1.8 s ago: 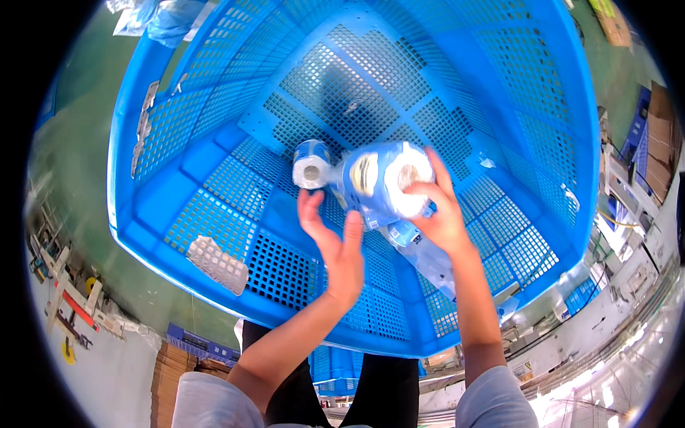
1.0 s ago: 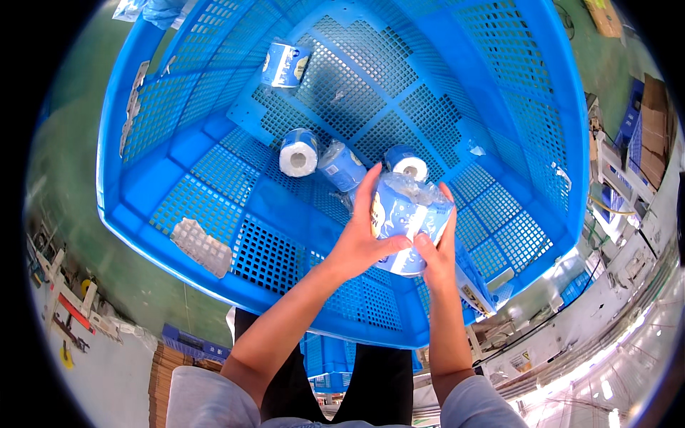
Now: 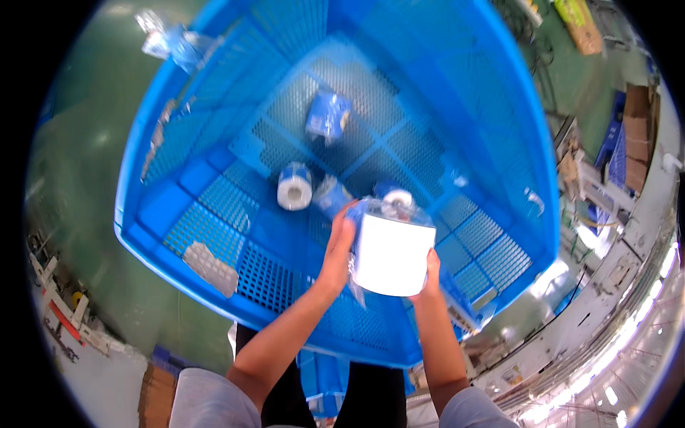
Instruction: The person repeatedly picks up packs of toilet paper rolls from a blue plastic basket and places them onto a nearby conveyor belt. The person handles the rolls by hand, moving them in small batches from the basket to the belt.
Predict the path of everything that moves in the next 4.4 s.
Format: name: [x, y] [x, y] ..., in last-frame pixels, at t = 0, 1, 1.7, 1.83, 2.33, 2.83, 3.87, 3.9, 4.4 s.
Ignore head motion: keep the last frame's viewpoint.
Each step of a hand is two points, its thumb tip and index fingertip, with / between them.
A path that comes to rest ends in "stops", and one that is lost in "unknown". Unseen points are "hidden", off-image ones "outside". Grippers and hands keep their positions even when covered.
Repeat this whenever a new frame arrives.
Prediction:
blue-wrapped toilet paper roll: [394, 196] [394, 196] [406, 256] [416, 279] [405, 281] [397, 301] [373, 226] [359, 210] outside
blue-wrapped toilet paper roll: hidden [362, 222] [362, 222] [362, 222] [362, 222] [362, 222] [398, 259] [399, 269] outside
blue-wrapped toilet paper roll: [384, 244] [384, 244] [384, 244] [384, 244] [379, 246] [370, 254] [407, 302] [409, 315] outside
left hand: [343, 220]/[353, 207] [350, 235]/[338, 214] [368, 261]/[365, 234] [389, 293]/[402, 260] [378, 316]/[390, 291] [373, 325]/[384, 314] [340, 234]/[342, 205] [338, 229]/[339, 200] outside/[387, 417]
right hand: [430, 248]/[402, 225] [422, 207]/[431, 206] [409, 244]/[397, 240] [398, 267]/[383, 260] [380, 244]/[389, 229] [365, 233]/[368, 220] [409, 279]/[419, 262] [410, 294]/[418, 276] outside

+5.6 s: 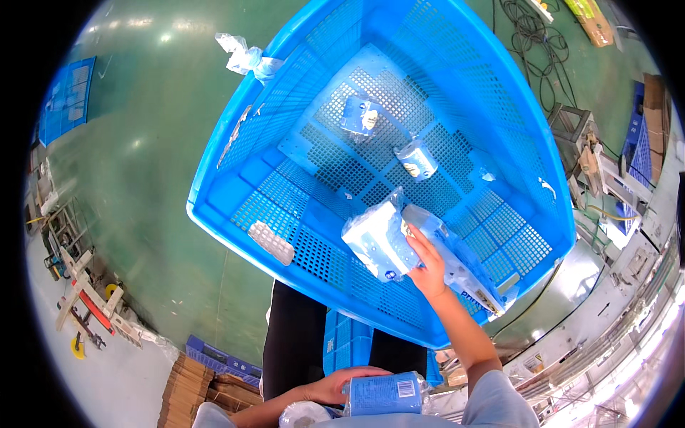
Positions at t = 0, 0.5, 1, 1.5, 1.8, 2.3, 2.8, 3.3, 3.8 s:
blue-wrapped toilet paper roll: [381, 242] [399, 322] [378, 340] [367, 331] [364, 324] [324, 361] outside outside hidden
blue-wrapped toilet paper roll: [360, 116] [360, 116] [360, 116] [360, 116] [360, 116] [371, 259] hidden hidden hidden
blue-wrapped toilet paper roll: [416, 159] [416, 159] [416, 159] [422, 177] [360, 131] [393, 243] [420, 305] [399, 335] [329, 144]
blue-wrapped toilet paper roll: [385, 394] [393, 390] [376, 388] [356, 371] [355, 363] [321, 407] outside outside hidden
blue-wrapped toilet paper roll: [306, 415] outside [303, 409] hidden hidden hidden outside [143, 416] hidden
left hand: [370, 403]/[388, 373] [380, 396]/[388, 369] [358, 385]/[371, 367] [341, 374]/[357, 358] [338, 364]/[357, 351] [300, 411]/[320, 387] outside outside unknown
right hand: [403, 260]/[406, 235] [418, 311]/[407, 291] [410, 204]/[415, 199] [424, 177]/[432, 177] [372, 129]/[369, 121] [395, 248]/[406, 238] [426, 317]/[412, 302] [415, 348]/[403, 327] [307, 241]/[302, 181]

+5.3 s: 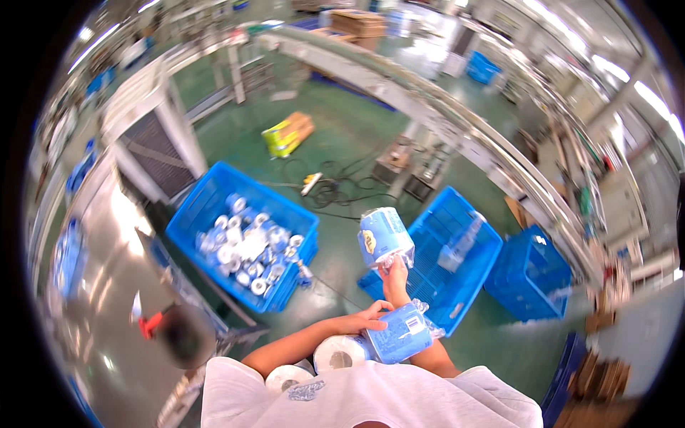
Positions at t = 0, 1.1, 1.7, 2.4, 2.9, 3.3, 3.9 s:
blue-wrapped toilet paper roll: [399, 333] [530, 403] [581, 378] [609, 346] [619, 329] [625, 319] [630, 300]
blue-wrapped toilet paper roll: hidden [527, 423] [550, 419] [593, 364] [605, 343] [623, 323] [629, 306]
blue-wrapped toilet paper roll: [385, 238] outside outside [600, 382] [612, 357] [624, 340] [635, 302]
blue-wrapped toilet paper roll: [342, 355] [518, 401] [573, 371] hidden hidden hidden hidden
blue-wrapped toilet paper roll: [289, 378] [514, 388] [570, 359] [608, 340] [620, 319] [627, 310] [631, 290]
left hand: [386, 328]/[399, 308] [539, 400]/[530, 415] [585, 380]/[582, 389] [612, 347]/[608, 354] [622, 332]/[619, 338] [628, 321]/[625, 322] [632, 305]/[631, 302]
right hand: [398, 256]/[393, 254] outside [559, 419]/[560, 409] [599, 372]/[599, 363] [611, 353]/[609, 347] [623, 339]/[622, 334] [635, 305]/[632, 303]

